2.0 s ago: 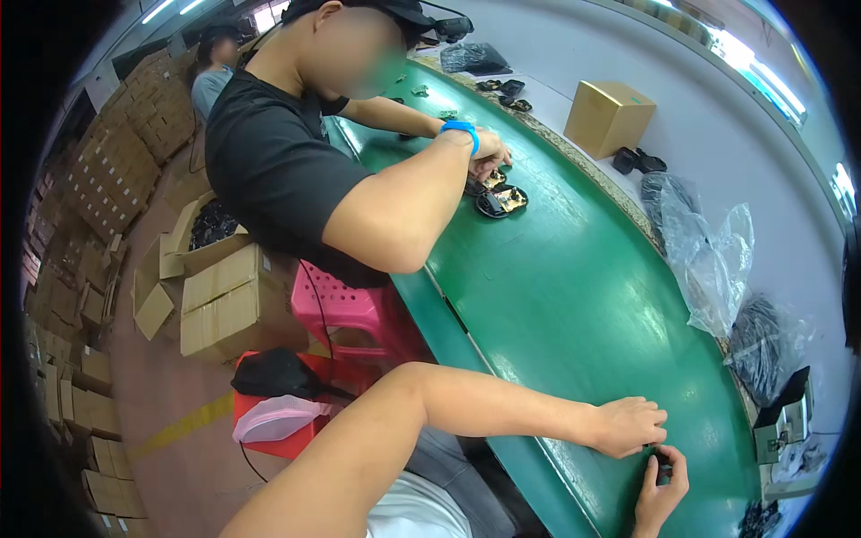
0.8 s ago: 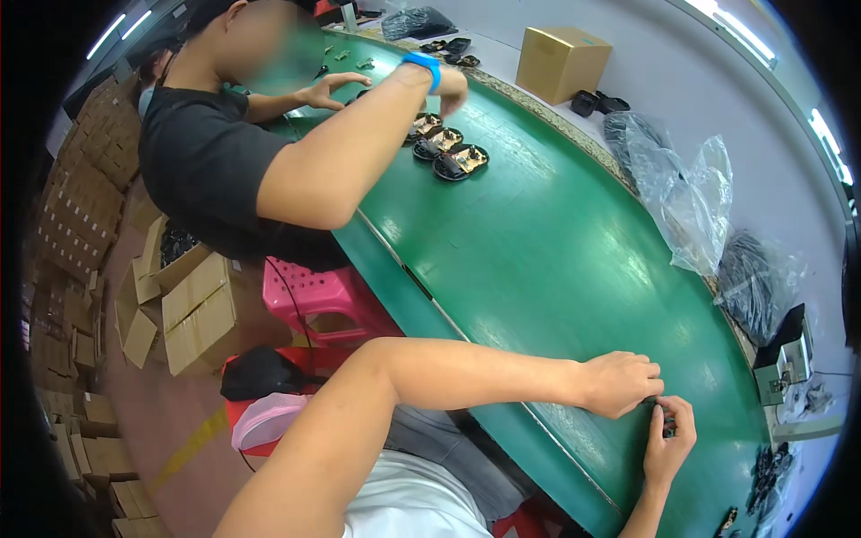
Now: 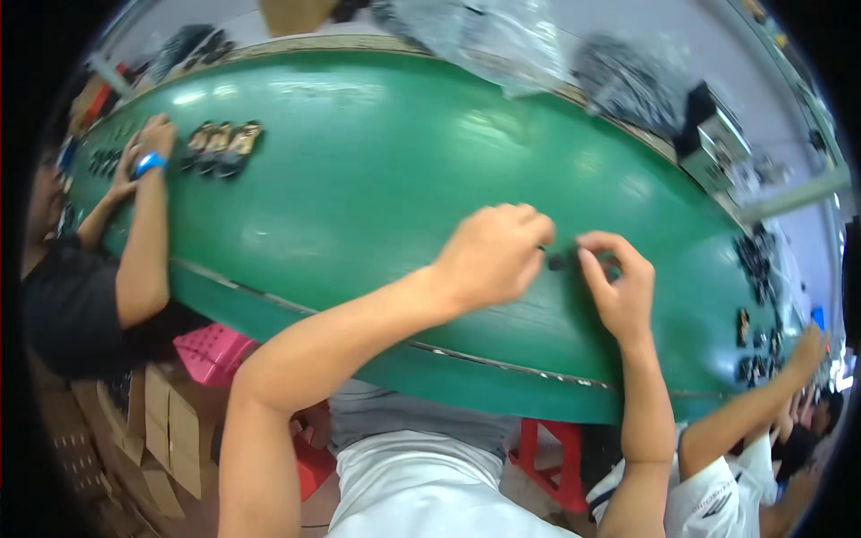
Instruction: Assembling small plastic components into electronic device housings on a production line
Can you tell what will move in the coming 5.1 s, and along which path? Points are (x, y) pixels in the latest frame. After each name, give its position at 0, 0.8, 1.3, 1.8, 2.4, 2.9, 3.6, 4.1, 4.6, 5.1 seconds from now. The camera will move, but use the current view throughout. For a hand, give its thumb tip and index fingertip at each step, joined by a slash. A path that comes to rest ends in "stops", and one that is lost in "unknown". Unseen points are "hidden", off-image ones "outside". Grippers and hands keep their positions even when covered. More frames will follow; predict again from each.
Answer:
open black mouse base with circuit board: (239, 149) (239, 149) (239, 149) (239, 149) (239, 149) (239, 149) (239, 149) (239, 149) (239, 149) (322, 158)
open black mouse base with circuit board: (215, 148) (215, 148) (215, 148) (215, 148) (215, 148) (215, 148) (215, 148) (215, 148) (215, 148) (287, 148)
open black mouse base with circuit board: (196, 145) (196, 145) (196, 145) (196, 145) (196, 145) (196, 145) (196, 145) (196, 145) (196, 145) (252, 145)
handful of black scroll wheels: (562, 260) (562, 260) (562, 260) (562, 260) (562, 260) (568, 263) (575, 267) (591, 254) (617, 257) (602, 265)
left hand: (534, 253)/(541, 239) (536, 247)/(526, 245) (539, 230)/(514, 240) (534, 230)/(517, 233) (535, 219)/(500, 233) (519, 215)/(524, 211) (552, 268)/(546, 259) (555, 255)/(551, 247) (433, 146)/(425, 116) (326, 155)/(295, 125)
right hand: (586, 252)/(588, 245) (634, 238)/(642, 244) (639, 239)/(645, 243) (652, 240)/(653, 236) (640, 238)/(644, 232) (563, 281)/(582, 220) (561, 257)/(566, 248) (587, 225)/(582, 223) (627, 225)/(603, 230) (606, 242)/(595, 232)

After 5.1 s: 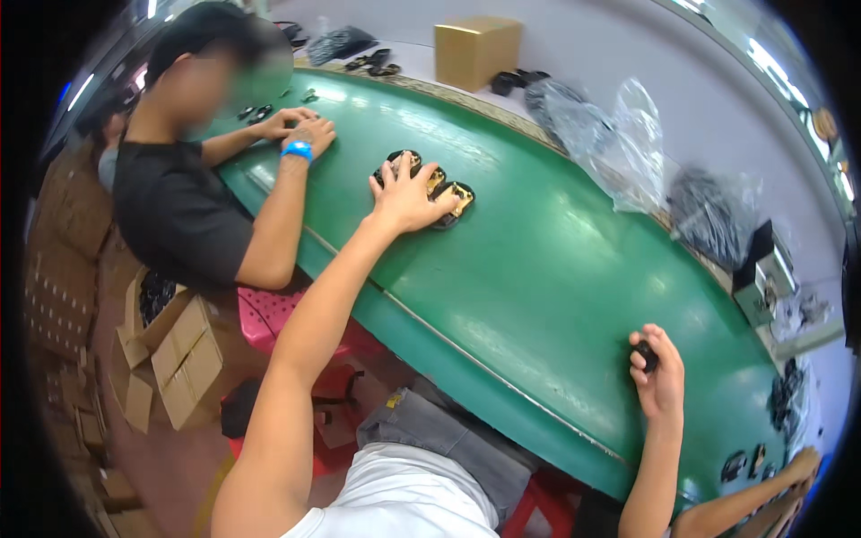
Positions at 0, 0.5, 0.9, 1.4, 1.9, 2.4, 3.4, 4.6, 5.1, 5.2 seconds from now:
open black mouse base with circuit board: (453, 204) (578, 356) (588, 332) (587, 351) (587, 351) (587, 351) (592, 364) (597, 372) (625, 380) (625, 380)
open black mouse base with circuit board: (429, 184) (468, 226) (505, 268) (552, 326) hidden hidden hidden (560, 368) (568, 347) (563, 345)
open black mouse base with circuit board: (397, 168) (519, 277) (512, 278) (518, 283) (518, 283) (518, 283) (518, 283) (518, 283) hidden hidden
left hand: (454, 203)/(433, 167) (545, 382)/(595, 320) (569, 373)/(595, 302) (562, 383)/(594, 311) (565, 388)/(601, 315) (561, 385)/(596, 344) (597, 340)/(601, 327) (603, 346)/(605, 339) (582, 335)/(599, 319) (573, 342)/(590, 324)
right hand: (653, 337)/(647, 328) (626, 348)/(622, 334) (614, 354)/(619, 342) (617, 351)/(629, 329) (632, 344)/(635, 327) (625, 337)/(634, 320) (611, 345)/(618, 333) (615, 353)/(620, 341) (652, 383)/(660, 358) (641, 384)/(647, 360)

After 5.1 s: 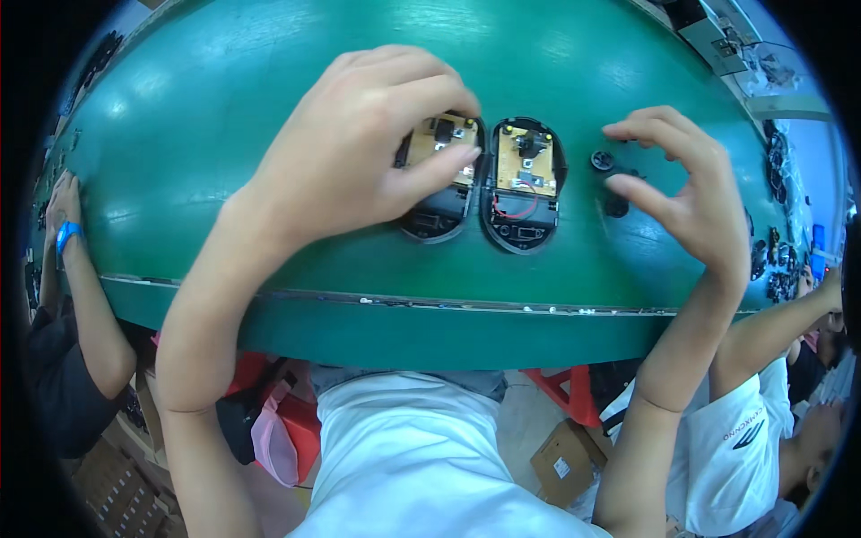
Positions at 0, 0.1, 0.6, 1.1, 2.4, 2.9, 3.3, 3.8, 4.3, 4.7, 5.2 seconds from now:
open black mouse base with circuit board: (441, 175) (432, 175) (452, 173) (471, 177) (491, 199) (495, 196) (499, 191) (569, 190) stops
open black mouse base with circuit board: hidden hidden hidden hidden hidden hidden hidden (412, 127) (421, 172) (419, 185) (422, 194)
small black scroll wheel: (601, 161) (601, 161) (582, 131) (488, 123) (469, 149) (477, 150) (503, 148) (596, 182) stops
small black scroll wheel: hidden hidden hidden hidden hidden hidden hidden (639, 133) (479, 123) (408, 128) (419, 133)
left hand: (450, 147)/(467, 104) (441, 166)/(455, 121) (439, 148)/(437, 107) (448, 132)/(452, 118) (464, 140)/(461, 124) (482, 144)/(476, 120) (488, 159)/(486, 136) (408, 163)/(428, 90) (398, 134)/(398, 96) (417, 135)/(420, 88) (423, 138)/(443, 82)
right hand: (623, 180)/(620, 135) (603, 183)/(597, 141) (580, 145)/(573, 117) (505, 130)/(504, 93) (508, 151)/(502, 132) (510, 154)/(509, 135) (516, 133)/(516, 109) (635, 141)/(639, 126) (500, 139)/(500, 101) (448, 139)/(448, 107) (457, 150)/(455, 118)

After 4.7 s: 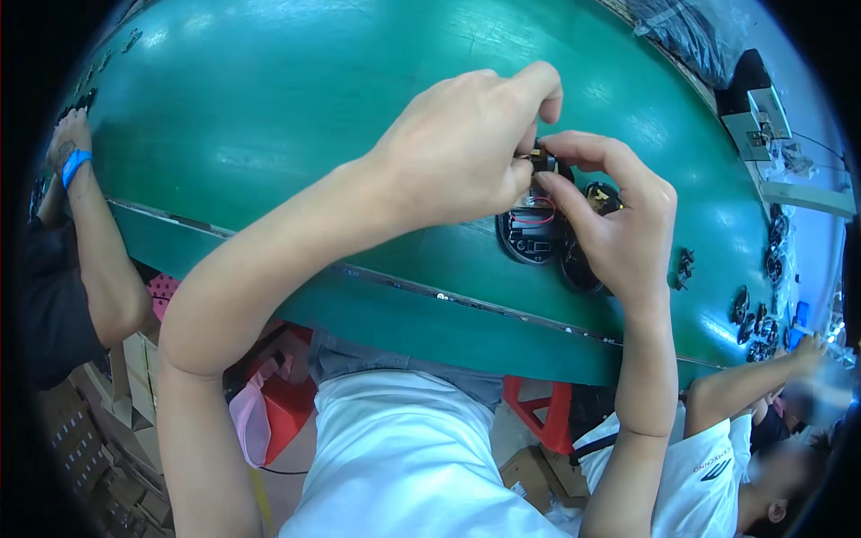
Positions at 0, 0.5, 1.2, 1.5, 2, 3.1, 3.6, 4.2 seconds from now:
open black mouse base with circuit board: (533, 208) (540, 218) (531, 216) (533, 226) (533, 236) (586, 223) stops
small black scroll wheel: (545, 160) (546, 166) (553, 169) (556, 173) (548, 192) (608, 206) stops
handful of black scroll wheels: (685, 268) (685, 268) (685, 268) (685, 268) (685, 268) (685, 268) (675, 233) (629, 129)
left hand: (518, 160)/(535, 121) (524, 165)/(562, 127) (534, 164)/(573, 136) (545, 165)/(569, 136) (548, 160)/(566, 146) (555, 184)/(568, 164) (555, 191)/(573, 165) (564, 113)/(579, 201)
right hand: (547, 173)/(560, 148) (548, 184)/(559, 158) (556, 184)/(571, 163) (574, 182)/(578, 159) (553, 178)/(557, 165) (712, 248)/(737, 232) (709, 233)/(712, 227) (595, 127)/(603, 93)

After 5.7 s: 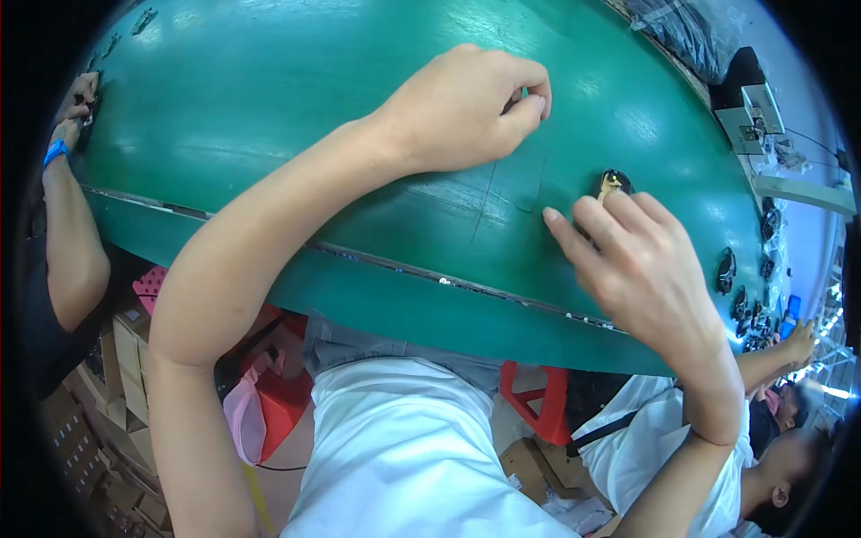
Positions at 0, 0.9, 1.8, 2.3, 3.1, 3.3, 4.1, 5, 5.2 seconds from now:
small black scroll wheel: hidden hidden hidden hidden (559, 157) (575, 165) (660, 172) (476, 330) (488, 328)
left hand: (533, 106)/(531, 106) (549, 131)/(547, 130) (554, 146)/(550, 148) (557, 155)/(550, 156) (523, 130)/(529, 113) (522, 151)/(531, 142) (528, 176)/(539, 174) (526, 197)/(538, 191) (521, 197)/(534, 194)
right hand: (585, 253)/(573, 218) (576, 325)/(554, 260) (590, 343)/(565, 281) (595, 350)/(569, 286) (561, 168)/(557, 137) (571, 175)/(567, 142) (672, 151)/(642, 166) (442, 347)/(469, 306) (464, 338)/(480, 308)

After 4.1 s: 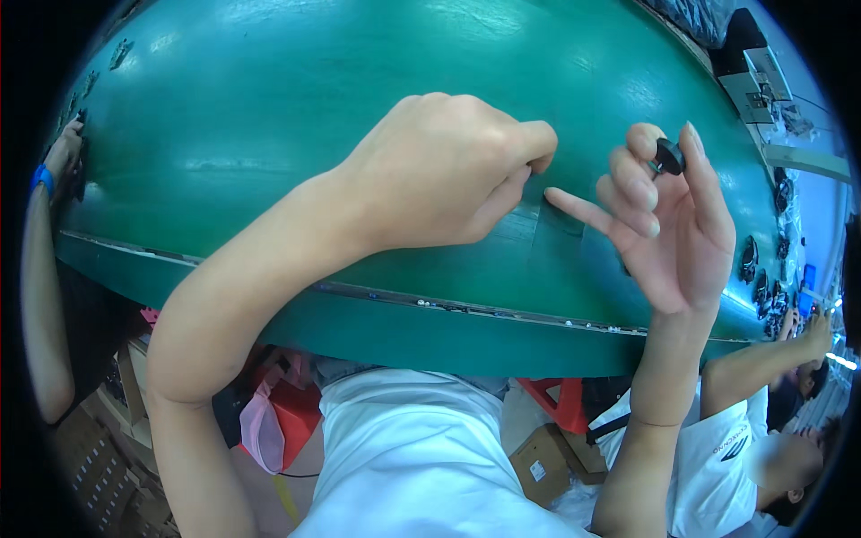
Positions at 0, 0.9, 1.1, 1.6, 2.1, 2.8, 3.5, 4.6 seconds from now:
small black scroll wheel: (669, 156) (462, 356) (473, 354) (455, 337) (467, 240) (429, 271) (401, 295) (403, 327)
handful of black scroll wheels: hidden hidden hidden hidden (472, 182) (469, 184) (464, 187) (445, 182)
left hand: (513, 171)/(526, 167) (514, 196)/(526, 187) (508, 196)/(522, 191) (509, 201)/(531, 201) (507, 182)/(520, 175) (529, 191)/(539, 239) (520, 262)/(552, 275) (507, 226)/(547, 255)
right hand: (682, 129)/(646, 150) (427, 374)/(452, 332) (448, 366)/(464, 332) (427, 348)/(453, 314) (434, 252)/(478, 229) (427, 301)/(440, 293) (416, 303)/(411, 285) (401, 330)/(405, 309)

